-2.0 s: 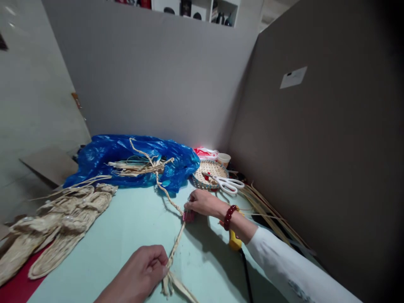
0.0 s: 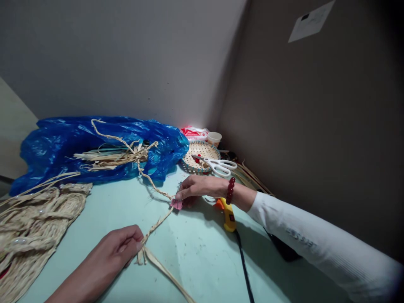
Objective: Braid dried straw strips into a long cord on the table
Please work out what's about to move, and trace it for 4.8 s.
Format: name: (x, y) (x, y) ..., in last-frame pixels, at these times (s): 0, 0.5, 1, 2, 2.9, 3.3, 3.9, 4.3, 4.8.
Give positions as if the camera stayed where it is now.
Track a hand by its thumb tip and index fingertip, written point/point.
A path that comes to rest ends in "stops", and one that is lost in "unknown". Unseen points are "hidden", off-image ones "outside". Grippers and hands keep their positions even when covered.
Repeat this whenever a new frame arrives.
braided straw cord: (152, 183) (150, 181) (159, 176) (157, 174) (154, 180) (152, 187) (156, 180) (159, 163) (158, 161)
pink binder clip: (177, 204) (175, 201) (173, 201) (179, 201) (177, 212) (180, 226) (183, 221) (182, 191) (178, 186)
left hand: (147, 238)/(136, 254) (148, 230)/(139, 245) (168, 212)/(163, 221) (168, 209)/(166, 220) (177, 228)/(168, 238) (180, 244)/(172, 255) (177, 232)/(173, 248) (176, 203)/(176, 211) (175, 200)/(173, 206)
right hand: (176, 200)/(177, 205) (177, 198)/(180, 196) (173, 198)/(179, 196) (181, 197)/(183, 196) (178, 206)/(183, 196) (182, 217)/(186, 209) (183, 212)/(185, 218) (181, 185)/(179, 188) (179, 179)/(178, 187)

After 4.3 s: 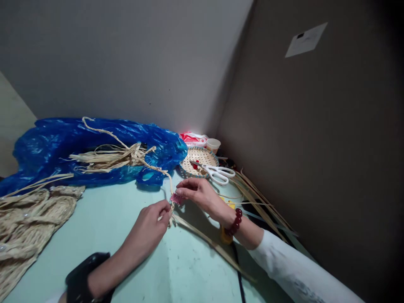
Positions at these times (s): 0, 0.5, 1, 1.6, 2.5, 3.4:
left hand: (171, 211)/(170, 220) (170, 208)/(167, 214) (168, 218)/(164, 224) (166, 209)/(163, 215) (166, 205)/(166, 209) (169, 207)/(171, 213)
right hand: (177, 192)/(175, 195) (175, 186)/(174, 194) (174, 196)/(174, 205) (173, 189)/(172, 196) (183, 189)/(178, 189) (189, 189)/(186, 194)

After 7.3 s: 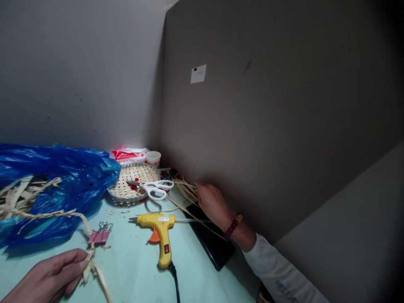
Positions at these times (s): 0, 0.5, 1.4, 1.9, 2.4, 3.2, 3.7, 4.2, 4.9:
braided straw cord: hidden hidden (42, 218) (48, 216) (51, 217) (53, 216) (53, 214) (55, 214) (49, 216)
dried straw strip: hidden hidden (122, 281) (112, 273) (112, 263) (107, 264) (104, 255) (108, 262) (99, 265)
right hand: (201, 192)/(196, 190) (192, 205)/(190, 210) (106, 267)/(104, 293) (115, 276)/(114, 298) (110, 268)/(110, 286) (119, 284)/(113, 285) (119, 295)/(103, 267) (113, 300)/(96, 267) (108, 263)/(110, 278)

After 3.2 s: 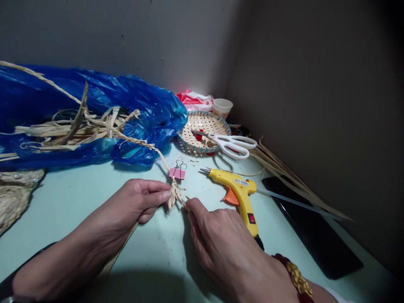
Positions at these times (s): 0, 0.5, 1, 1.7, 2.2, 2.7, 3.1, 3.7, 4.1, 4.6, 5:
braided straw cord: (139, 142) (138, 141) (140, 141) (136, 141) (134, 141) (131, 144) (128, 142) (129, 143) (128, 142) (127, 143) (130, 142)
dried straw strip: (184, 204) (180, 195) (185, 202) (183, 205) (213, 301) (180, 219) hidden hidden hidden hidden hidden
left hand: (175, 192)/(177, 197) (179, 193)/(180, 196) (179, 195)/(177, 198) (177, 201)/(176, 205) (173, 199)/(173, 209) (175, 200)/(174, 213) (176, 199)/(162, 207) (172, 197)/(168, 190) (170, 195)/(169, 192) (166, 199)/(168, 199) (164, 197)/(166, 209)
right hand: (199, 228)/(191, 224) (199, 237)/(180, 204) (194, 239)/(175, 203) (192, 206)/(194, 221) (185, 219)/(189, 241) (167, 255)/(160, 246) (167, 209)/(174, 207) (181, 203)/(178, 217) (174, 200)/(176, 212) (174, 196)/(176, 211) (177, 200)/(173, 209)

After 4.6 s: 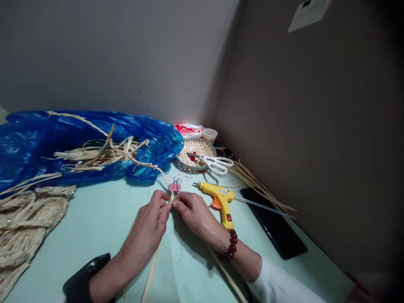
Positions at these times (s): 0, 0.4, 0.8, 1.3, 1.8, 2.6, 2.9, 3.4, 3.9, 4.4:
left hand: (170, 203)/(171, 204) (168, 202)/(169, 212) (170, 209)/(173, 218) (163, 234)/(177, 215) (163, 213)/(168, 211) (178, 206)/(172, 214) (176, 207)/(175, 215) (180, 208)/(176, 212) (178, 207)/(175, 203) (165, 206)/(170, 211)
right hand: (175, 201)/(176, 212) (177, 204)/(174, 211) (178, 206)/(174, 214) (176, 204)/(176, 210) (176, 206)/(177, 210) (184, 210)/(186, 216) (180, 220)/(177, 219) (165, 232)/(167, 226) (177, 205)/(177, 222) (179, 207)/(178, 223)

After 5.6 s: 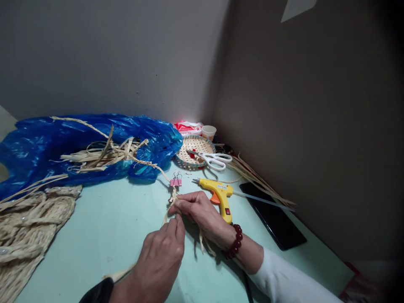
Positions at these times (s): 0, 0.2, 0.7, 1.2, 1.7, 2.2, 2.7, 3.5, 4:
left hand: (165, 241)/(182, 219) (173, 224)/(178, 227) (180, 202)/(178, 210) (175, 201)/(174, 213) (175, 202)/(170, 213) (178, 204)/(173, 213) unknown
right hand: (177, 204)/(171, 216) (178, 205)/(176, 216) (180, 204)/(176, 216) (184, 206)/(184, 219) (187, 206)/(190, 215) (176, 216)/(171, 220) (174, 226)/(169, 224) (176, 204)/(174, 213) (179, 207)/(176, 222)

